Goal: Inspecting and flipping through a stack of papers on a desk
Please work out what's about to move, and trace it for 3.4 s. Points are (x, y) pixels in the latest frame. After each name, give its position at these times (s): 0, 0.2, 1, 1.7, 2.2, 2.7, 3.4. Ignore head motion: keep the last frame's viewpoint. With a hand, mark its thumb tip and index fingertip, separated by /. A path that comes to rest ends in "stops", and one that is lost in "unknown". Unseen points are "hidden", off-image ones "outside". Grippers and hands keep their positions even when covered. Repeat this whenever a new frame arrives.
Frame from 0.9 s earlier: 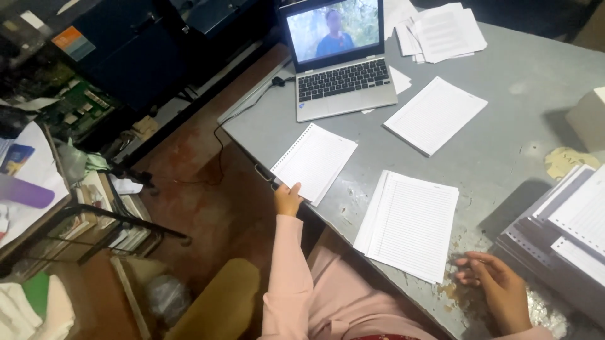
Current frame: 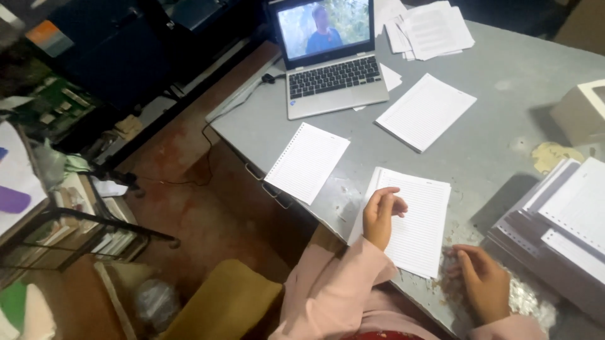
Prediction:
stack of lined punched paper: (406, 222) (406, 222) (361, 243) (406, 220) (403, 220) (409, 225) (394, 212)
left hand: (389, 196)/(399, 192) (391, 199)/(401, 198) (335, 258)/(331, 244) (365, 231)/(358, 217) (369, 229)/(358, 213) (362, 222)/(360, 218) (357, 232)/(355, 221)
right hand: (460, 253)/(454, 250) (457, 251)/(453, 243) (406, 230)/(410, 216) (430, 235)/(431, 224) (426, 235)/(425, 229) (436, 233)/(436, 224) (426, 232)/(430, 218)

